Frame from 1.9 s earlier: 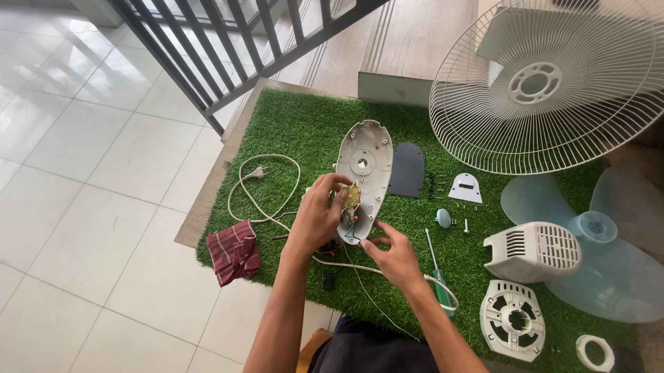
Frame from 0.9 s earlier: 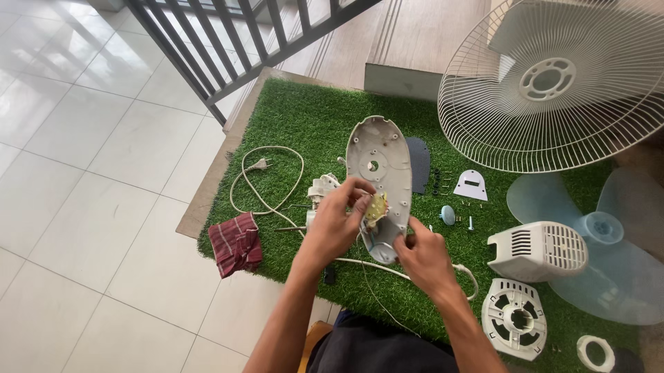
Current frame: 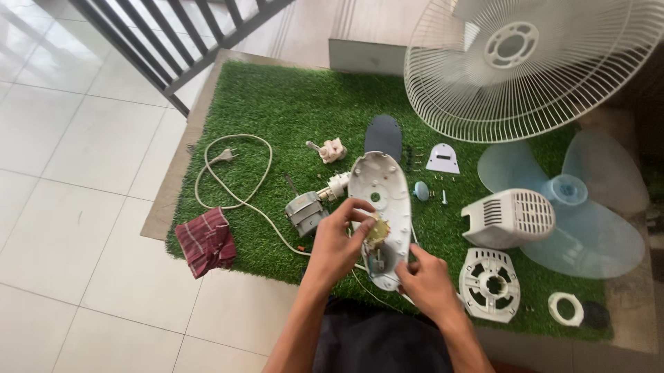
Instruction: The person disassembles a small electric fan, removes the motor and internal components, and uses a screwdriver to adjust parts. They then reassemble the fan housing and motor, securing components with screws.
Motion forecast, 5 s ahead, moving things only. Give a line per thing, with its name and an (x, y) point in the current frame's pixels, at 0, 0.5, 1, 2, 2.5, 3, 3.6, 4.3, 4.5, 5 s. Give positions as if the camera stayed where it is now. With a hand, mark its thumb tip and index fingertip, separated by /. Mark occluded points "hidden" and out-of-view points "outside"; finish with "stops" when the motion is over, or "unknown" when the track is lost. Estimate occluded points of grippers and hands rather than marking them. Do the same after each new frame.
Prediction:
white oval fan base housing: (382, 216) (379, 211) (378, 209) (365, 206) (364, 205) (361, 208) (367, 220) (365, 226) stops
yellow rotary switch with wires: (378, 231) (376, 215) (376, 211) (364, 208) stops
left hand: (372, 222)/(370, 210) (370, 209)/(372, 202) (366, 209)/(367, 204) (355, 207)/(356, 204) (357, 208)/(358, 206) (357, 212)/(357, 208) (351, 207)/(353, 202) (360, 211)/(359, 187) (356, 214)/(355, 202) (359, 211)/(351, 204)
right hand: (397, 262)/(397, 252) (386, 265)/(388, 248) (383, 276)/(396, 250) (398, 261)/(397, 239) (395, 254)/(399, 232) (403, 249)/(398, 230) (396, 272)/(402, 249) (393, 276)/(400, 253) stops

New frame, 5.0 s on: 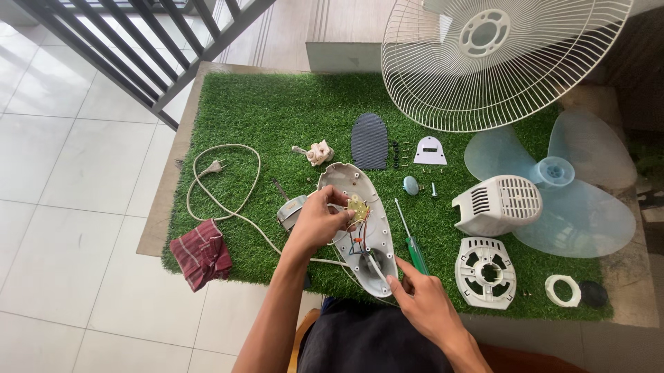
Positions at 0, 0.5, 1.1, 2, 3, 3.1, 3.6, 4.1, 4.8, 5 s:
white oval fan base housing: (360, 227) (373, 220) (376, 198) (390, 220) (377, 227) (376, 227) (373, 226) (375, 230) (379, 249) (376, 255)
yellow rotary switch with wires: (358, 209) (364, 219) (374, 252) (394, 252) (372, 197) (371, 198) (365, 199) (367, 203) (376, 224) (373, 230)
left hand: (352, 212)/(345, 205) (358, 223)/(352, 211) (367, 256)/(366, 239) (382, 260)/(378, 243) (367, 203)/(360, 193) (367, 204)/(358, 195) (362, 206)/(357, 189) (364, 209)/(357, 190) (369, 235)/(343, 194) (372, 238)/(351, 195)
right hand: (388, 279)/(392, 255) (400, 274)/(399, 259) (397, 256)/(402, 262) (418, 272)/(423, 284) (406, 273)/(411, 282) (405, 273)/(409, 283) (403, 270)/(409, 279) (405, 277)/(409, 285) (409, 302)/(414, 305) (407, 308)/(411, 304)

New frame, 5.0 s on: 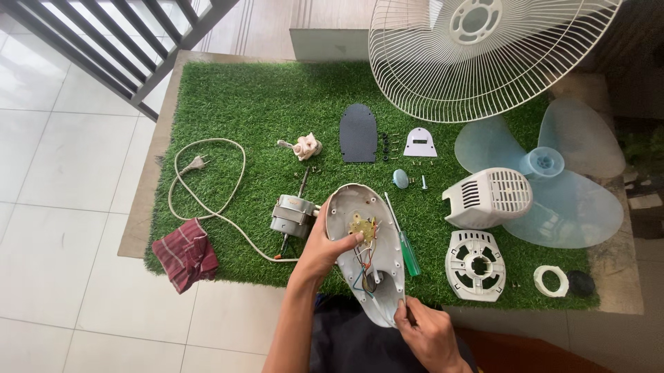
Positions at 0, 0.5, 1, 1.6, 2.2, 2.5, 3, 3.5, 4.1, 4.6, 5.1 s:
white oval fan base housing: (367, 253) (367, 255) (371, 262) (369, 264) (372, 267) (373, 268) (375, 270) (368, 286) (367, 278) (371, 279) (374, 278)
yellow rotary switch with wires: (363, 228) (362, 232) (368, 240) (368, 241) (372, 245) (373, 246) (374, 248) (366, 272) (362, 264) (367, 268) (369, 265)
left hand: (362, 236)/(340, 192) (362, 242)/(354, 208) (367, 251)/(357, 212) (367, 250)/(356, 217) (373, 253)/(362, 219) (372, 253)/(363, 220) (377, 256)/(363, 219) (371, 278)/(355, 241) (365, 269)/(351, 239) (370, 272)/(352, 238) (374, 269)/(357, 235)
right hand: (399, 304)/(403, 301) (396, 311)/(406, 299) (382, 256)/(379, 228) (378, 255)/(378, 230) (377, 254)/(379, 226) (377, 255)/(379, 235) (381, 256)/(385, 237) (374, 284)/(374, 263) (437, 213)/(433, 206) (416, 188)/(420, 185) (417, 188)/(420, 188)

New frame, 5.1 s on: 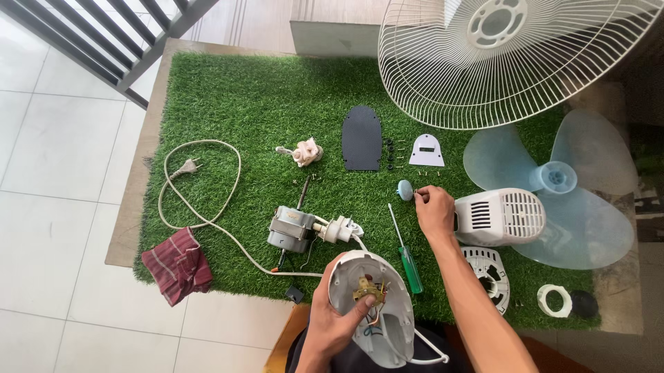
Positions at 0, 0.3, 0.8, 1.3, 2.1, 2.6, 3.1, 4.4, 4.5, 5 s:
white oval fan base housing: (373, 307) (375, 307) (387, 310) (397, 318) (403, 321) (403, 321) (402, 319) (378, 310) (383, 305) (397, 305)
yellow rotary switch with wires: (368, 291) (370, 290) (383, 289) (392, 300) (398, 301) (398, 302) (396, 300) (372, 289) (379, 284) (392, 284)
green-handled screwdriver: (405, 249) (405, 249) (405, 249) (405, 249) (405, 249) (405, 249) (405, 249) (412, 248) (434, 256) (493, 363)
small metal screw: (417, 194) (420, 199) (396, 299) (398, 298) (405, 300) (403, 297) (401, 297) hidden hidden hidden
left hand: (374, 298)/(355, 256) (376, 296)/(357, 254) (391, 296)/(371, 253) (404, 308)/(386, 261) (406, 310)/(391, 263) (404, 308)/(390, 260) (405, 307)/(390, 260) (376, 295)/(357, 256) (385, 291)/(363, 252) (402, 288)/(375, 246)
right hand: (416, 194)/(420, 194) (420, 199)/(423, 200) (400, 308)/(401, 298) (401, 300)/(406, 289) (408, 302)/(417, 286) (406, 301)/(412, 288) (404, 298)/(414, 290) (416, 267)/(423, 249) (438, 267)/(448, 253) outside/(526, 353)

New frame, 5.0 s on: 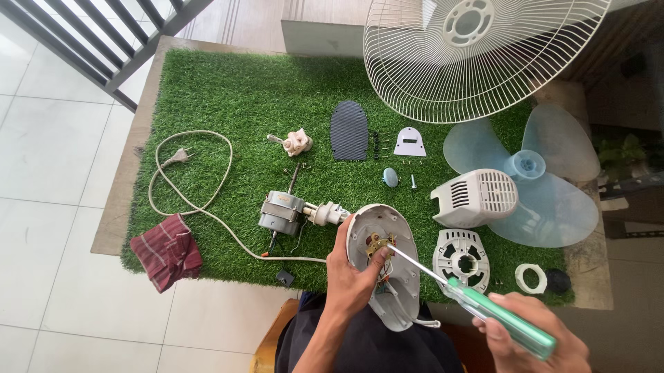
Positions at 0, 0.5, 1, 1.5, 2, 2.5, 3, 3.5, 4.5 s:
white oval fan base housing: (384, 265) (386, 267) (395, 269) (391, 266) (388, 267) (391, 266) (394, 266) (387, 259) (403, 261)
yellow rotary switch with wires: (379, 247) (381, 250) (390, 251) (387, 247) (384, 249) (387, 247) (389, 247) (381, 237) (399, 240)
green-handled screwdriver: (467, 296) (455, 293) (464, 297) (456, 283) (453, 285) (455, 281) (462, 281) (439, 265) (470, 269)
left hand: (388, 248)/(364, 215) (390, 251)/(367, 217) (401, 255)/(375, 217) (396, 251)/(372, 213) (394, 252)/(371, 215) (395, 250)/(372, 213) (399, 249)/(374, 211) (388, 239)/(367, 206) (408, 244)/(385, 208)
right hand: (491, 314)/(496, 296) (469, 310)/(480, 289) (483, 318)/(493, 299) (480, 312)/(481, 289) (471, 319)/(474, 291) (473, 312)/(481, 280) (480, 308)/(497, 283) (451, 290)/(455, 264) (481, 283)/(498, 265)

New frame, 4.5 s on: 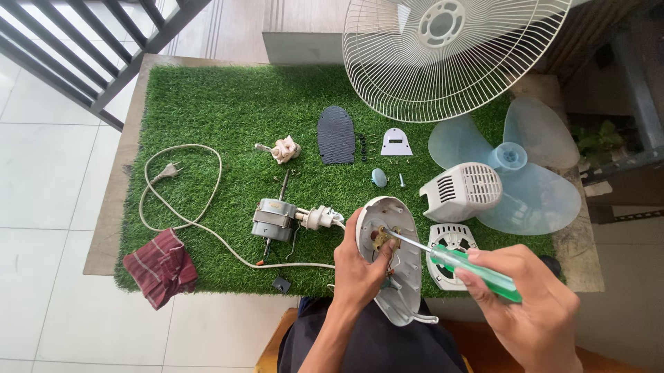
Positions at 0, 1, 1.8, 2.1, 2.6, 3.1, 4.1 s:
white oval fan base housing: (390, 259) (364, 255) (362, 258) (359, 259) (363, 252) (362, 253) (354, 258)
yellow rotary switch with wires: (385, 239) (359, 241) (357, 244) (354, 244) (361, 245) (360, 246) (352, 250)
green-handled screwdriver: (451, 261) (433, 271) (428, 279) (424, 277) (423, 274) (425, 268) (416, 272)
left hand: (394, 242)/(370, 209) (370, 247)/(346, 208) (366, 248)/(341, 210) (365, 249)/(339, 212) (367, 249)/(348, 210) (364, 251)/(345, 214) (357, 258)/(343, 215)
right hand: (462, 274)/(477, 255) (453, 291)/(455, 274) (439, 294)/(443, 268) (437, 303)/(441, 273) (432, 290)/(433, 271) (434, 283)/(433, 263) (425, 282)/(427, 271)

